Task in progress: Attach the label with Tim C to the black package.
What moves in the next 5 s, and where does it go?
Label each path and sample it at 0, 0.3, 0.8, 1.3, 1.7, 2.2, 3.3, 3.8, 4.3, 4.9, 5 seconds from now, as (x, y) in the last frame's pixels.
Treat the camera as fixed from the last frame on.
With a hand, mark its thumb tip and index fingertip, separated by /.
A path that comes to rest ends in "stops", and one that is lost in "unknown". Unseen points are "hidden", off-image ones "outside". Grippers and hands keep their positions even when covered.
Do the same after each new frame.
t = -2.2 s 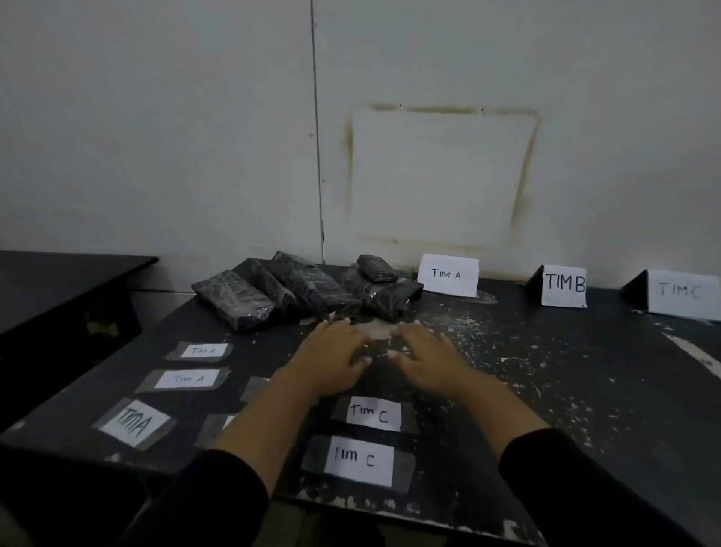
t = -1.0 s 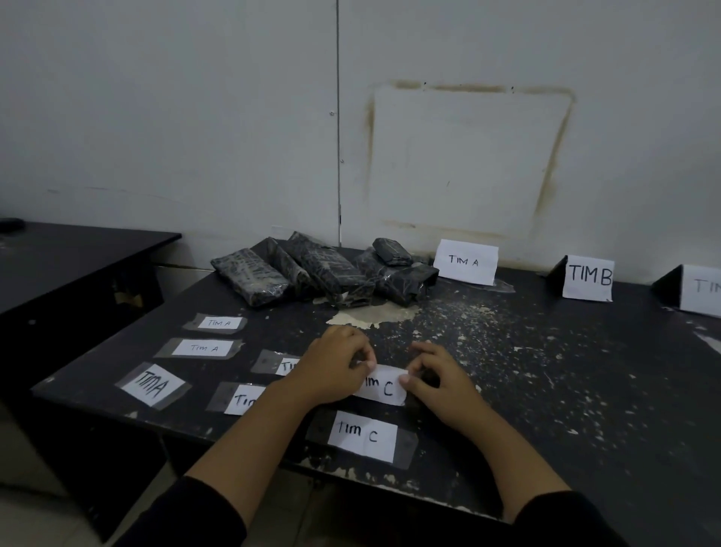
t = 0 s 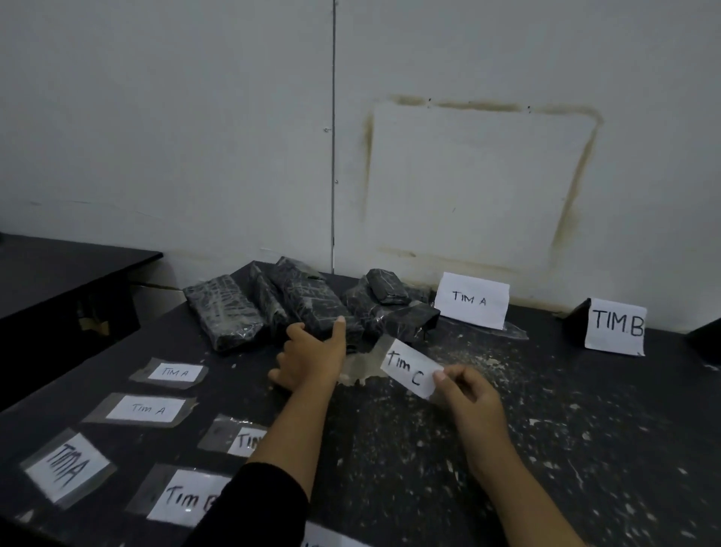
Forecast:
white Tim C label: (410, 369) (409, 362) (460, 338) (471, 360) (454, 375) (445, 382) (447, 385) (446, 385) (447, 385) (445, 387) (442, 389)
black wrapped package: (312, 300) (316, 304) (360, 290) (438, 369) (437, 387) (436, 390) (440, 391) (440, 392) (440, 391) (432, 391) (432, 391)
left hand: (338, 317)/(300, 328) (326, 325)/(297, 334) (314, 299)/(309, 284) (373, 342)/(386, 325) (374, 354)/(387, 326) (399, 351)/(401, 346) (407, 369)/(398, 379) (407, 369)/(398, 379) (404, 369)/(393, 358) (427, 370)/(388, 336) (424, 366)/(390, 341)
right hand: (433, 369)/(434, 381) (433, 367)/(433, 376) (481, 351)/(485, 360) (496, 364)/(499, 370) (479, 372)/(483, 379) (466, 372)/(473, 384) (468, 374)/(477, 387) (466, 375)/(476, 386) (475, 371)/(495, 362) (440, 378)/(477, 352) (449, 377)/(475, 355)

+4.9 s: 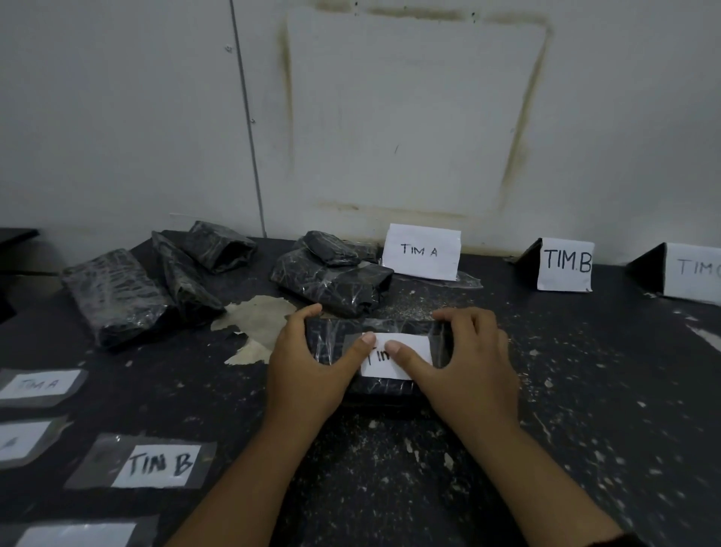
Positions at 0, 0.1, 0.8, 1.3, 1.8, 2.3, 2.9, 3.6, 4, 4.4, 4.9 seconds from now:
white Tim C label: (398, 354) (394, 357) (399, 360) (402, 359) (402, 358) (413, 358) stops
black wrapped package: (383, 361) (382, 362) (389, 365) (393, 366) stops
left hand: (373, 337)/(325, 302) (370, 334)/(328, 308) (354, 331)/(333, 314) (394, 364)/(333, 311) (368, 351)/(333, 309) (390, 343)/(340, 308) (382, 342)/(337, 316) (381, 339)/(338, 317) (365, 324)/(340, 318) (402, 364)/(343, 313) (365, 342)/(343, 314)
right hand: (390, 345)/(431, 308) (400, 343)/(429, 312) (414, 346)/(433, 316) (434, 333)/(436, 315) (423, 347)/(436, 307) (405, 343)/(451, 311) (423, 326)/(447, 310) (407, 341)/(452, 304) (412, 376)/(449, 298) (427, 359)/(446, 296) (416, 329)/(451, 314)

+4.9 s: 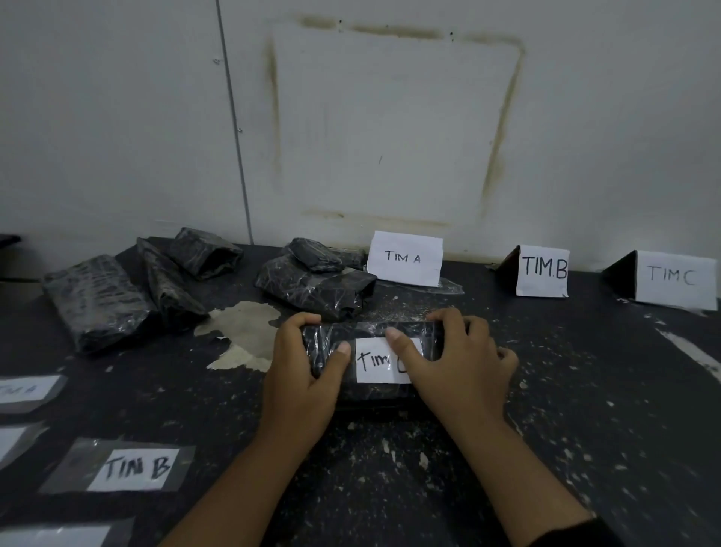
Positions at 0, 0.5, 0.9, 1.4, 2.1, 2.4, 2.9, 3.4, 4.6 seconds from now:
left hand: (345, 345)/(324, 318) (375, 348)/(326, 323) (359, 341)/(327, 323) (337, 335)/(328, 322) (360, 374)/(328, 318) (371, 364)/(328, 318) (372, 381)/(327, 320) (366, 377)/(326, 322) (372, 355)/(323, 325)
right hand: (394, 332)/(429, 318) (411, 326)/(428, 318) (403, 336)/(425, 316) (437, 329)/(427, 307) (423, 371)/(433, 301) (407, 373)/(431, 303) (413, 378)/(427, 311) (415, 380)/(426, 314) (382, 351)/(421, 319)

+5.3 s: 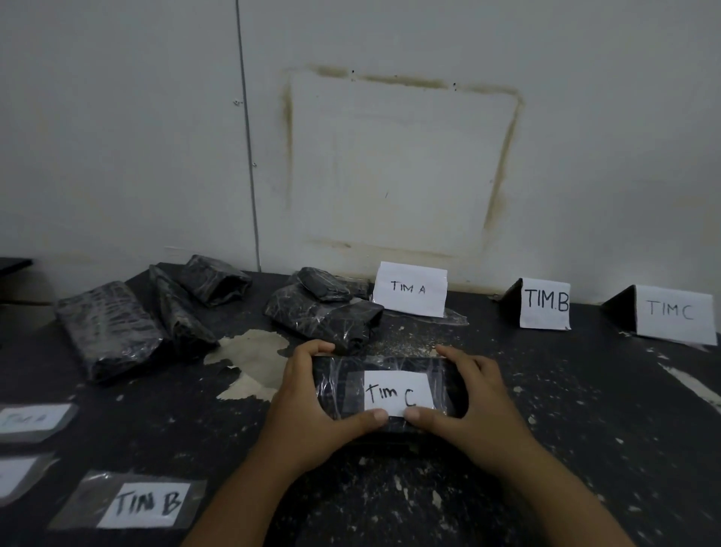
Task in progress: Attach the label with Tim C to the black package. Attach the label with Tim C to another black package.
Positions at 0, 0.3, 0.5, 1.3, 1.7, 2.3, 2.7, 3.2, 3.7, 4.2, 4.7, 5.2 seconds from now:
black wrapped package: (390, 399) (395, 400) (390, 404) (396, 404) (395, 404) (401, 409) stops
left hand: (389, 418)/(338, 345) (365, 409)/(336, 345) (385, 390)/(330, 342) (366, 398)/(328, 331) (344, 386)/(324, 340) (311, 332)/(297, 312) (290, 437)/(302, 404) outside outside outside outside outside
right hand: (409, 416)/(432, 339) (430, 405)/(437, 340) (405, 386)/(431, 352) (429, 396)/(436, 340) (449, 382)/(449, 346) (459, 356)/(459, 346) (321, 504)/(309, 502) outside outside outside outside outside

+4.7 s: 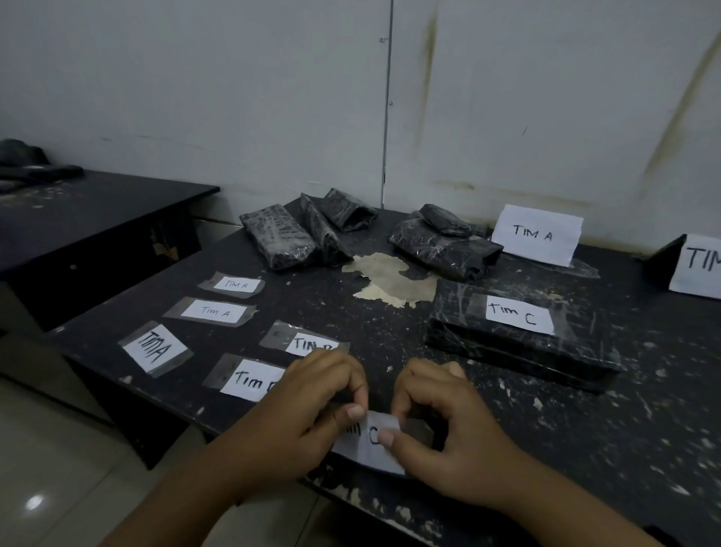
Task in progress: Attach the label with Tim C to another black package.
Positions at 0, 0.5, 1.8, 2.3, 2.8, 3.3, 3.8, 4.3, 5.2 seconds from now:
white Tim C label: (371, 441) (343, 425) (347, 365) (425, 274) (479, 223) (473, 214) (474, 183) (520, 162) (515, 265)
black wrapped package: (445, 248) (445, 248) (445, 248) (445, 248) (445, 249) (447, 250) (458, 239) (449, 227) (505, 255)
left hand: (366, 405)/(365, 414) (340, 389)/(337, 398) (315, 326)/(332, 327) (346, 250)/(349, 237) (419, 222)/(409, 214) (407, 221)/(387, 219) (413, 230)/(391, 246) (429, 187)/(419, 203) (438, 211)/(440, 189)
right hand: (374, 430)/(403, 430) (335, 404)/(351, 387) (341, 341)/(363, 349) (448, 260)/(456, 272) (492, 235)/(497, 237) (485, 227)/(488, 232) (490, 194)/(494, 200) (523, 179)/(521, 182) (555, 250)/(566, 270)

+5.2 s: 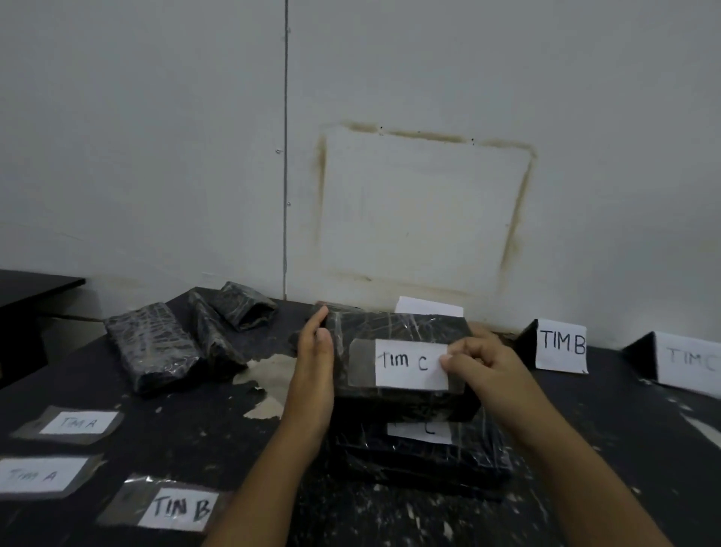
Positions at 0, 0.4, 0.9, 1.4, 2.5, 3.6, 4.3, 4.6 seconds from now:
white Tim C label: (411, 365) (403, 368) (414, 374) (418, 378) (413, 384) (408, 390) (410, 389) (403, 385)
black wrapped package: (399, 363) (395, 358) (406, 366) (411, 370) (407, 373) (406, 378) (407, 378) (400, 372)
left hand: (329, 327)/(330, 302) (373, 349)/(332, 299) (382, 367)/(342, 310) (378, 371)/(343, 315) (384, 372)/(337, 313) (395, 380)/(339, 331) (375, 362)/(333, 324) (404, 404)/(329, 323)
right hand: (441, 356)/(452, 375) (433, 361)/(444, 378) (443, 366)/(448, 379) (455, 358)/(474, 333) (412, 385)/(470, 337) (430, 372)/(470, 347) (429, 378)/(469, 349) (420, 393)/(464, 327)

